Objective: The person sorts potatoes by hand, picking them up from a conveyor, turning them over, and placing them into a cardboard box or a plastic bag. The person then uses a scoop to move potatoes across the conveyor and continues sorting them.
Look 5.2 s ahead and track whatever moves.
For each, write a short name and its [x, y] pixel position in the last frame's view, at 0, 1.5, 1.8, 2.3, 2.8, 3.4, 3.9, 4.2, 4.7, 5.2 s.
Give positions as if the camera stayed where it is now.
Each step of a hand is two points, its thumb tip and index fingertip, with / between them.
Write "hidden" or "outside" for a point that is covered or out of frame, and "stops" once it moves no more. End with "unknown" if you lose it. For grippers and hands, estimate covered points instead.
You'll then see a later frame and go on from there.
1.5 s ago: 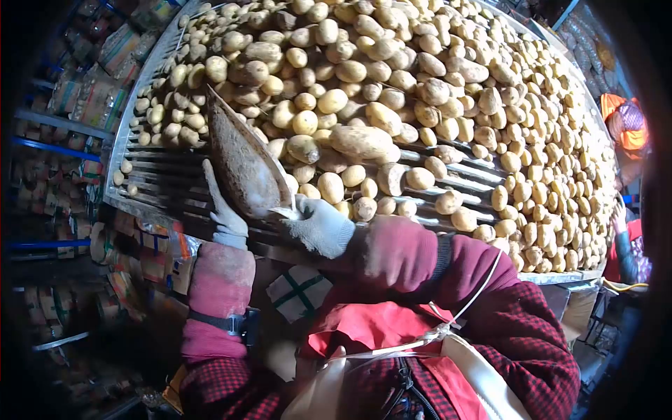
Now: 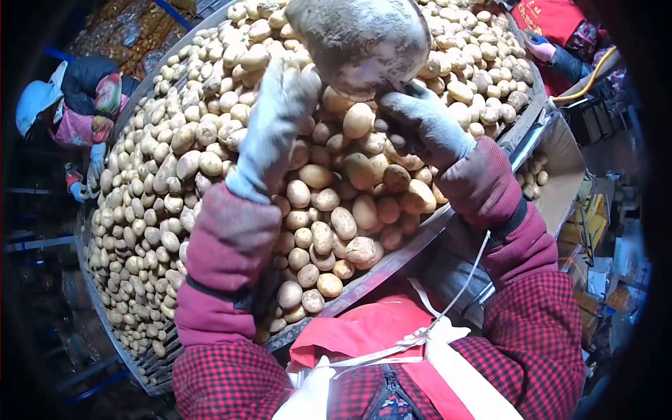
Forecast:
metal scoop: [362, 42] [214, 163] [209, 157] [192, 181] [167, 260] [147, 334] [173, 347] [184, 329] [187, 340] [238, 326]
small oval potato: hidden [473, 238] [519, 286] hidden hidden hidden hidden hidden hidden hidden
left hand: [308, 77]/[305, 67] [216, 205]/[236, 196] [213, 199]/[233, 196] [207, 228]/[228, 203] [222, 321]/[228, 301] [197, 395]/[178, 376] [208, 407]/[199, 400] [195, 402]/[184, 395] [177, 372]/[166, 363] [230, 351]/[227, 338]
right hand: [383, 98]/[374, 89] [491, 231]/[475, 203] [527, 292]/[528, 280] [464, 255]/[479, 220] [241, 325]/[219, 282] [199, 368]/[192, 360] [209, 346]/[206, 348] [223, 342]/[235, 340] [235, 352]/[225, 342] [290, 331]/[281, 324]

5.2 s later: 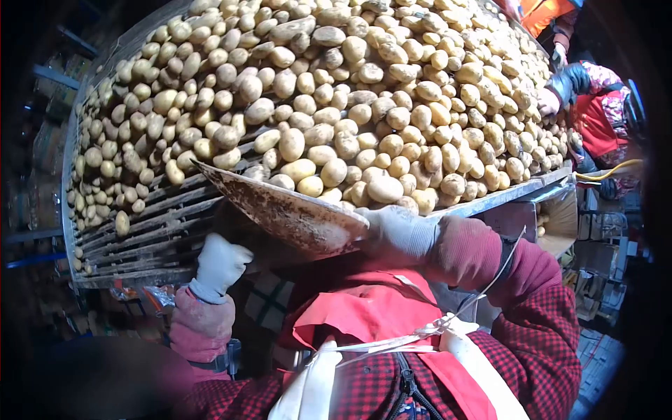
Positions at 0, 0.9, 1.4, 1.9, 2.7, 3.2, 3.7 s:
metal scoop: [289, 213] [468, 93] [544, 67] [307, 152] [283, 141] [331, 82] [389, 71]
left hand: [248, 247]/[263, 225] [466, 107]/[465, 87] [516, 70]/[495, 38] [248, 218]/[249, 191] [272, 163]/[271, 139] [315, 70]/[324, 67] [384, 70]/[392, 66]
right hand: [360, 237]/[349, 227] [518, 137]/[509, 124] [548, 103]/[543, 111] [408, 185]/[383, 159] [351, 178]/[331, 162] [397, 103]/[389, 99] [457, 111]/[446, 90]

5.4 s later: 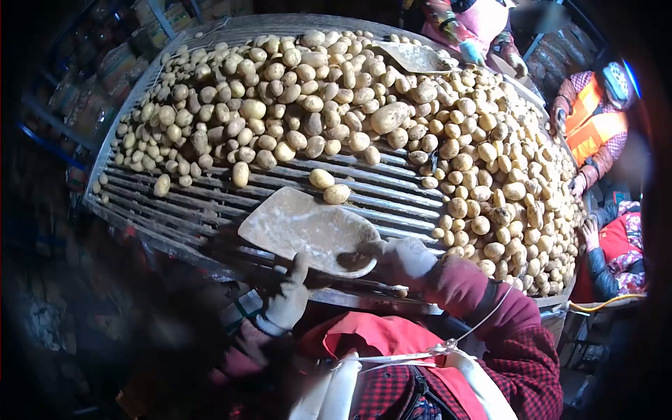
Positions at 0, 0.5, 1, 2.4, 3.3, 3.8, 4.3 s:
metal scoop: [308, 231] [329, 134] [346, 142] [580, 167] [359, 162] [327, 203] [327, 203]
left hand: [287, 284]/[305, 254] [323, 147]/[323, 131] [330, 142]/[337, 136] [545, 183]/[538, 159] [301, 219]/[303, 201] [182, 189]/[189, 185] [363, 219]/[361, 191]
right hand: [371, 267]/[361, 251] [382, 162]/[373, 153] [388, 170]/[384, 161] [547, 196]/[540, 190] [399, 261]/[405, 226] [424, 261]/[431, 237] [496, 268]/[499, 250]

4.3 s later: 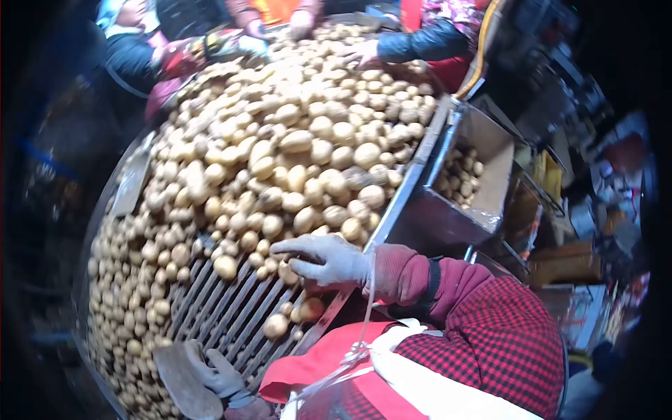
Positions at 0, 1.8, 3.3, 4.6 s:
large long potato: hidden hidden [341, 208] [381, 219]
left hand: [207, 352]/[188, 341] [253, 271]/[239, 253] [316, 201]/[357, 211] [397, 227]/[382, 182]
right hand: [293, 265]/[279, 248] [500, 274]/[500, 269] [333, 203]/[336, 169] [383, 200]/[357, 191]

